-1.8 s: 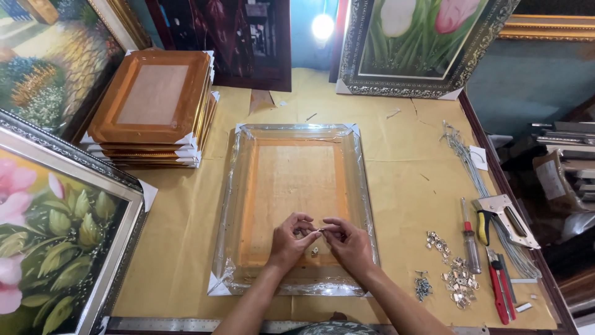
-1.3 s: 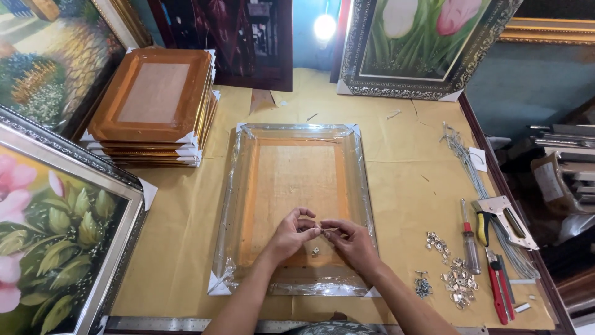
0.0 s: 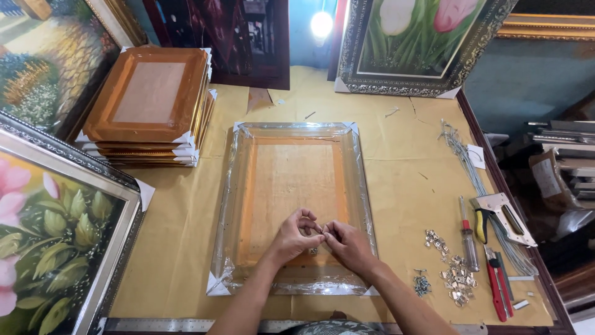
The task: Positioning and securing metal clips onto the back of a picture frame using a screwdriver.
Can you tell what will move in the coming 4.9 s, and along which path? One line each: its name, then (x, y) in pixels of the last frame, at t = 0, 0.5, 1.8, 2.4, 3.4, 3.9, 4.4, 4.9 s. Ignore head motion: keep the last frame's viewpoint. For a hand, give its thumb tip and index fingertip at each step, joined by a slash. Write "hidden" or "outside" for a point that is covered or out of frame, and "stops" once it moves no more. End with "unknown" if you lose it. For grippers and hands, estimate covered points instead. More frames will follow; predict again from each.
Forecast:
small silver metal clip: (324, 231) (320, 230) (291, 227) (290, 242) (322, 233) (425, 262) (417, 252) (402, 242)
left hand: (326, 244)/(318, 222) (317, 234)/(304, 219) (288, 226)/(284, 219) (289, 246)/(293, 241) (318, 235)/(320, 236) (426, 263)/(428, 263) (417, 252)/(417, 253) (400, 244)/(401, 244)
right hand: (324, 235)/(325, 237) (323, 236)/(323, 238) (316, 241)/(318, 241) (312, 255)/(314, 240) (348, 250)/(346, 244) (458, 262)/(448, 261) (435, 266)/(435, 266) (427, 243)/(430, 244)

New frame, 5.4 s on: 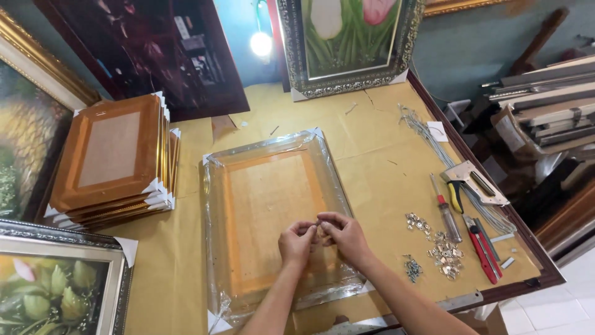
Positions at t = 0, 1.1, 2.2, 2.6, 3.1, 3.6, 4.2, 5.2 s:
screwdriver with clear and red handle: (444, 208) (444, 208) (444, 208) (444, 208) (444, 208) (444, 208) (449, 204) (389, 215)
small silver metal clip: (317, 223) (309, 231) (310, 231) (311, 233) (310, 234) (320, 230) (367, 228) (344, 226)
small dark screw: (319, 221) (310, 230) (311, 230) (312, 232) (311, 233) (321, 230) (367, 227) (345, 225)
left hand: (314, 229)/(314, 226) (309, 232)/(310, 233) (311, 236)/(310, 234) (312, 236)/(311, 235) (310, 238)/(309, 238) (319, 233)/(320, 231) (368, 231)/(366, 222) (343, 228)/(343, 223)
right hand: (322, 224)/(319, 216) (313, 234)/(310, 233) (312, 233)/(311, 235) (313, 229)/(313, 238) (336, 213)/(330, 219) (448, 224)/(450, 216) (460, 216)/(461, 209) (398, 218)/(391, 200)

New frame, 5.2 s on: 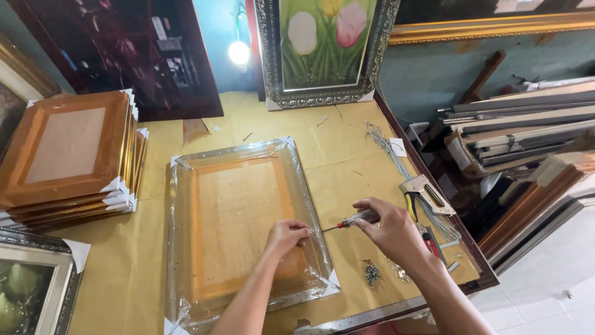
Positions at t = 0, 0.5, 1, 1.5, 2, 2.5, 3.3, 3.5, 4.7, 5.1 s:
screwdriver with clear and red handle: (351, 221) (332, 217) (329, 218) (320, 217) (321, 218) (320, 218) (327, 214) (324, 214) (317, 223) (315, 225)
right hand: (358, 223)/(353, 206) (331, 225)/(329, 208) (330, 226)/(325, 211) (328, 218)/(319, 211) (330, 216)/(324, 215) (328, 215)/(321, 217) (315, 199)/(342, 199) (333, 213)/(322, 203) (310, 208)/(325, 223) (329, 213)/(316, 225)

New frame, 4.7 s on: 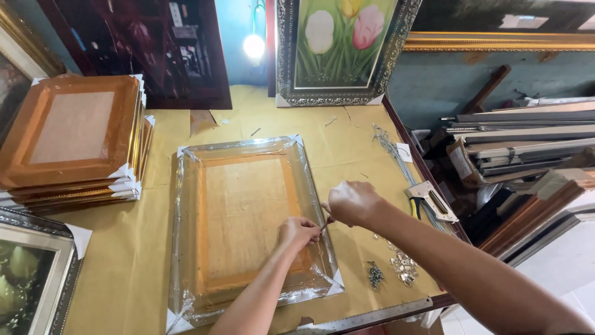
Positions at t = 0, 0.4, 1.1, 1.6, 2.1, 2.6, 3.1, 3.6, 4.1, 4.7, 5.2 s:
right hand: (324, 205)/(339, 221) (344, 211)/(330, 222) (345, 216)/(331, 222) (332, 208)/(342, 208) (347, 214)/(335, 217) (326, 220)/(338, 224) (342, 210)/(330, 223) (343, 219)/(320, 200) (330, 207)/(351, 221) (335, 209)/(347, 220) (334, 208)/(338, 218)

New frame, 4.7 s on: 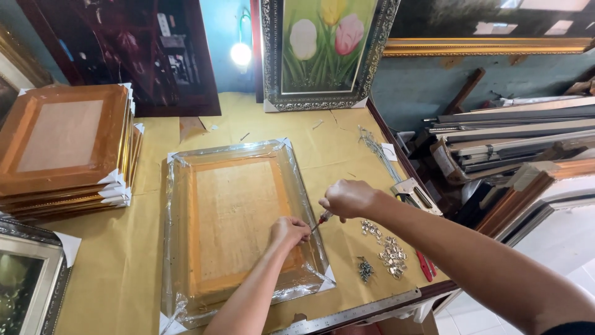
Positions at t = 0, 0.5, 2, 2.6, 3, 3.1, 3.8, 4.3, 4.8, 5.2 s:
right hand: (323, 205)/(335, 216) (321, 204)/(326, 214) (335, 212)/(323, 205) (321, 211)/(334, 211) (324, 210)/(328, 213) (331, 203)/(343, 210) (314, 213)/(320, 216) (326, 217)/(321, 225) (333, 215)/(319, 217) (312, 216)/(319, 216)

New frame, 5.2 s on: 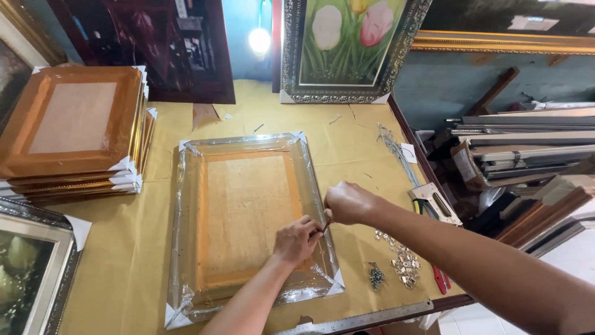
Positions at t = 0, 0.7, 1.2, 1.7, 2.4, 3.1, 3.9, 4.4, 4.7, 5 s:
right hand: (324, 219)/(332, 219) (331, 209)/(334, 214) (342, 227)/(338, 231) (344, 221)/(329, 223) (334, 226)/(349, 225) (340, 220)/(337, 225) (342, 214)/(329, 212) (330, 212)/(339, 215) (342, 223)/(334, 229) (328, 221)/(326, 223)

